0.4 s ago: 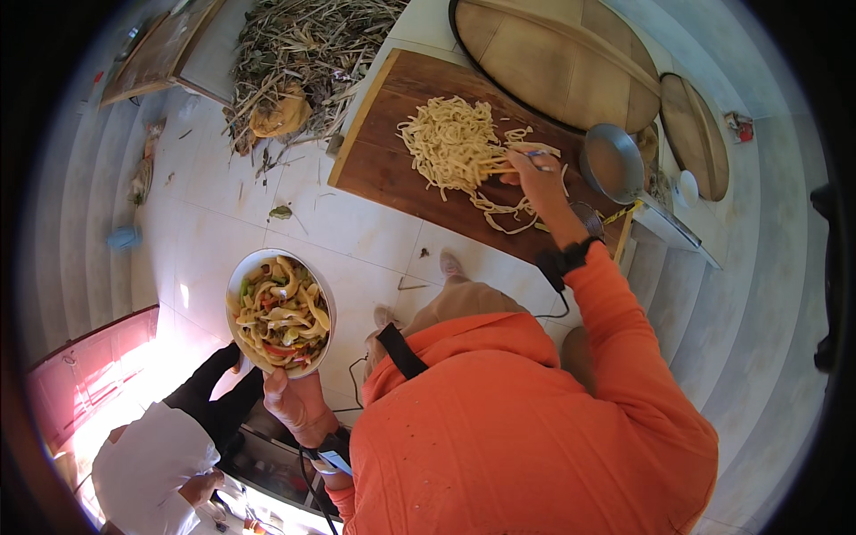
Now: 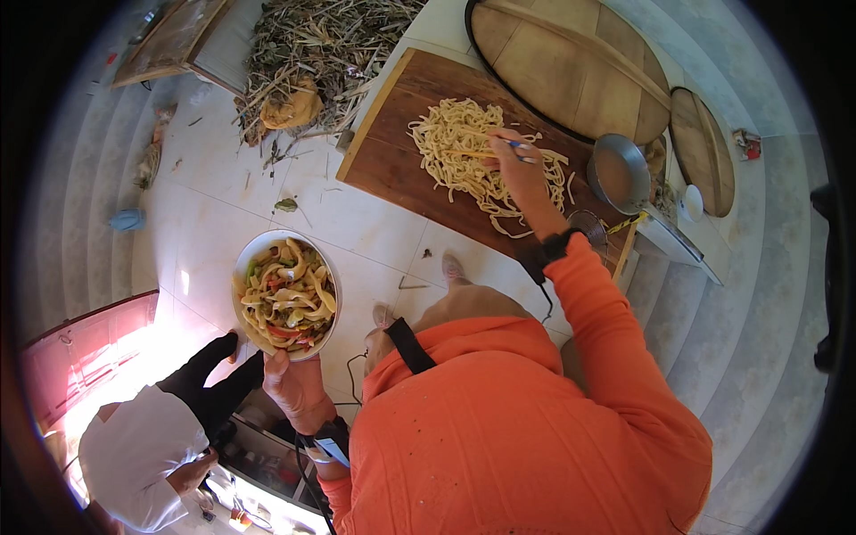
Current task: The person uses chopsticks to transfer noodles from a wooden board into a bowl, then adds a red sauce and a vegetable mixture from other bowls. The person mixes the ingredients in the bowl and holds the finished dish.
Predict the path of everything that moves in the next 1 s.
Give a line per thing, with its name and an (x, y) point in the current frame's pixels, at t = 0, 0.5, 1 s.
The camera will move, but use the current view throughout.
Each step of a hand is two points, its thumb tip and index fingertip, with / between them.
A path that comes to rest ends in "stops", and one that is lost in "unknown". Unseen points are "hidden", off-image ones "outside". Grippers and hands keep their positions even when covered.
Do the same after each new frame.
white bowl of noodles and vegetables: (286, 294) (318, 252) (326, 241)
pair of chopsticks: (492, 147) (545, 164) (538, 166)
left hand: (282, 355)/(268, 306) (306, 300)/(306, 258) (314, 290)/(313, 250)
right hand: (503, 139)/(495, 135) (541, 147)/(535, 144) (525, 153)/(520, 152)

